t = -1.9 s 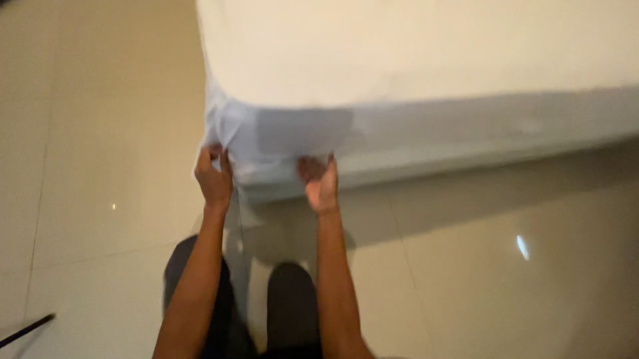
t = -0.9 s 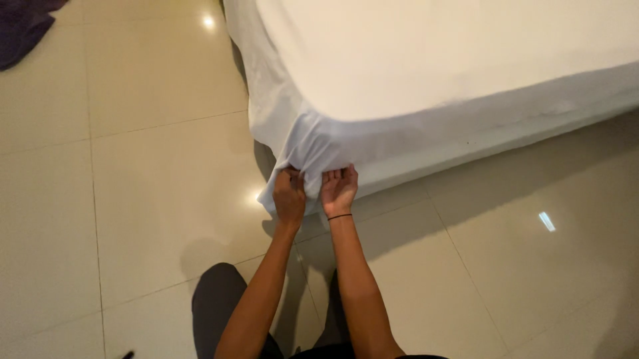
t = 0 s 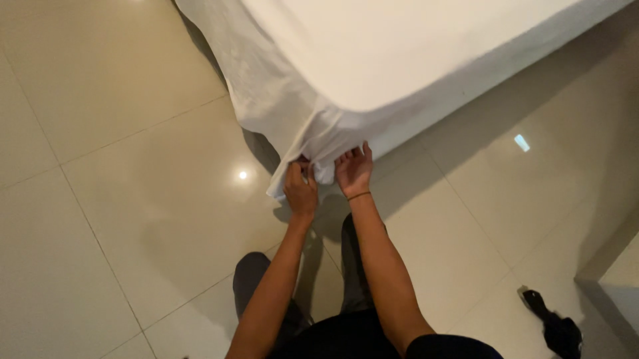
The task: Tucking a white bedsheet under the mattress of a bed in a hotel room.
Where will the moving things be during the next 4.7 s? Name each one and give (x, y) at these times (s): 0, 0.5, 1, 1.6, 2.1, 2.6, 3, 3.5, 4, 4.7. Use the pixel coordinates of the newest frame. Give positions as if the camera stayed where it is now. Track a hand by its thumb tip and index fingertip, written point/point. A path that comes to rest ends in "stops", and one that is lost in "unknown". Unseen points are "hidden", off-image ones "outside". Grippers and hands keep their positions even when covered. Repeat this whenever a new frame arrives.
white bedsheet: (369, 60) (379, 73) (389, 76) (378, 74) (368, 68) (366, 69) (360, 73) (368, 67) (374, 63) (367, 62)
left hand: (311, 164)/(305, 168) (310, 187)/(304, 188) (324, 183)/(318, 184) (326, 203)/(317, 203) (311, 170)/(303, 158) (280, 173)/(279, 174) (268, 183)/(265, 186) (298, 197)/(285, 191) (265, 197)/(259, 203) (290, 196)/(285, 195)
right hand: (366, 143)/(354, 147) (361, 137)/(345, 132) (385, 156)/(369, 155) (352, 160)/(335, 149) (324, 175)/(318, 167) (323, 175)/(316, 166) (301, 155)/(288, 148) (304, 177)/(291, 176) (308, 151)/(297, 143) (298, 177)/(284, 180)

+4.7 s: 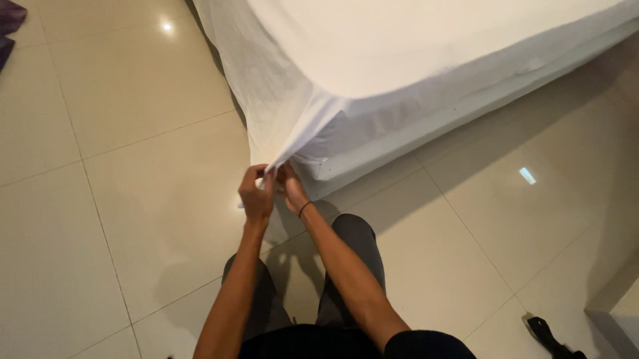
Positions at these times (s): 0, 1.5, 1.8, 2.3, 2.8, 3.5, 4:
white bedsheet: (369, 60) (372, 70) (384, 68) (366, 64) (377, 53) (392, 62) (399, 60)
left hand: (271, 169)/(266, 167) (288, 161)/(283, 147) (283, 146)/(278, 145) (287, 153)/(284, 150) (292, 150)/(288, 144) (312, 163)/(306, 153) (313, 155)/(307, 152)
right hand: (289, 162)/(275, 164) (334, 162)/(330, 141) (330, 147)/(323, 126) (316, 131)/(287, 123) (310, 141)/(317, 129) (311, 141)/(319, 133) (329, 133)/(339, 124)

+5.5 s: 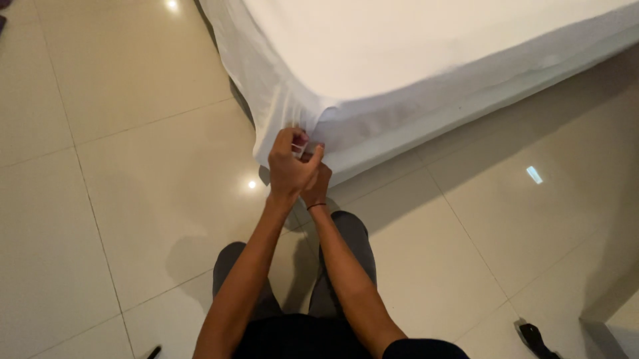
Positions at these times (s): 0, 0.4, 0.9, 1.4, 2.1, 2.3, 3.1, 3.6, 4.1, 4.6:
left hand: (321, 145)/(304, 137) (311, 145)/(301, 144) (309, 147)/(302, 150) (308, 148)/(300, 151) (302, 155)/(295, 154) (299, 157)/(293, 155) (292, 157)/(288, 155) (294, 149)/(286, 149) (294, 156)/(291, 156) (294, 166)/(288, 165)
right hand: (295, 161)/(299, 156) (296, 161)/(300, 159) (296, 159)/(299, 159) (302, 156)/(300, 160) (335, 155)/(321, 151) (336, 165)/(316, 163) (328, 156)/(310, 153) (297, 160)/(297, 154) (290, 151)/(295, 152) (291, 159)/(298, 162)

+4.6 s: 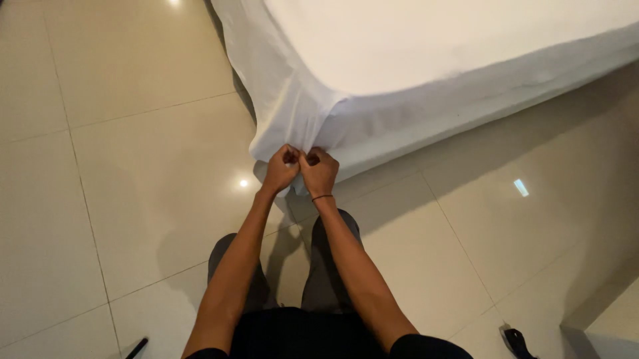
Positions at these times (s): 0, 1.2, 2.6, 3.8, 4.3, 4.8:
white bedsheet: (389, 60) (381, 62) (395, 78) (401, 61) (403, 64) (398, 65)
left hand: (302, 158)/(296, 157) (295, 151)/(292, 144) (339, 171)/(323, 160) (322, 179)/(321, 183) (322, 174)/(319, 177) (298, 138)/(293, 124)
right hand: (300, 150)/(306, 153) (317, 183)/(325, 183) (321, 188)/(325, 187) (309, 199)/(317, 197) (328, 167)/(332, 158) (319, 173)/(319, 173)

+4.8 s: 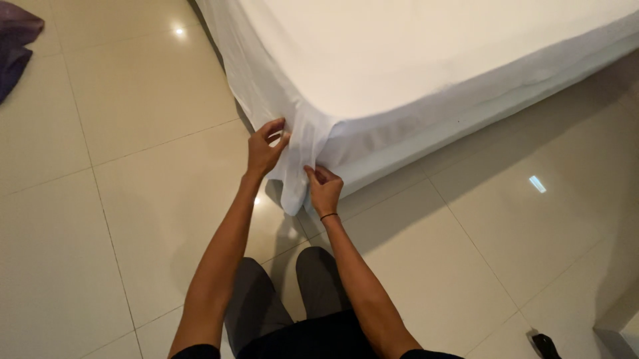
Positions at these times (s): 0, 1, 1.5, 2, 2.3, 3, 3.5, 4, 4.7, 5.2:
white bedsheet: (384, 65) (376, 67) (380, 68) (379, 68) (375, 60) (367, 64) (376, 58) (383, 57) (382, 68) (398, 82)
left hand: (287, 134)/(283, 120) (294, 150)/(291, 145) (272, 156)/(270, 154) (276, 162)/(271, 154) (301, 170)/(285, 154) (294, 166)/(290, 162) (288, 171)/(290, 166) (272, 159)/(268, 144) (314, 157)/(288, 141) (318, 166)/(292, 139)
right hand: (307, 169)/(308, 169) (304, 170)/(299, 163) (300, 154)/(287, 149) (286, 158)/(277, 156) (285, 170)/(277, 161) (275, 192)/(272, 180) (304, 170)/(306, 156) (296, 166)/(294, 165) (282, 191)/(291, 185) (316, 176)/(306, 169)

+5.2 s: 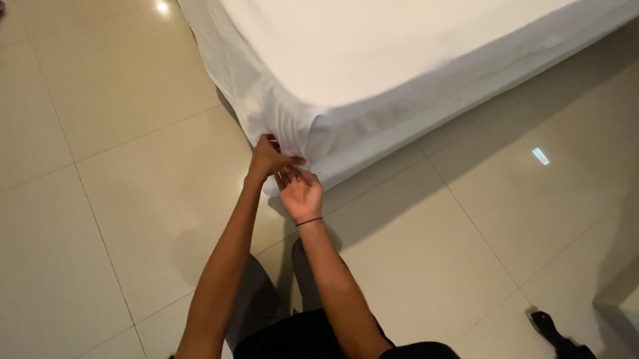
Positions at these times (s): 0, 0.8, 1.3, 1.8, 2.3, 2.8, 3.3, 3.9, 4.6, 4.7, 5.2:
white bedsheet: (369, 60) (360, 61) (350, 67) (344, 80) (341, 85) (316, 86) (335, 83) (339, 70) (365, 74) (360, 70) (366, 61)
left hand: (302, 161)/(272, 137) (259, 129)/(281, 130) (233, 120)/(267, 116) (218, 105)/(243, 104) (223, 119)/(264, 124) (244, 123)/(270, 135) (220, 151)/(221, 151) (295, 167)/(287, 168) (301, 155)/(284, 152) (291, 155)/(282, 152) (269, 133)/(264, 133)
right hand: (302, 172)/(291, 166) (325, 169)/(302, 158) (348, 163)/(327, 143) (359, 162)/(333, 147) (369, 156)/(344, 140) (354, 156)/(324, 146) (366, 159)/(334, 142) (373, 175)/(336, 169) (366, 144)/(330, 147) (372, 137)/(337, 146) (365, 137)/(348, 146)

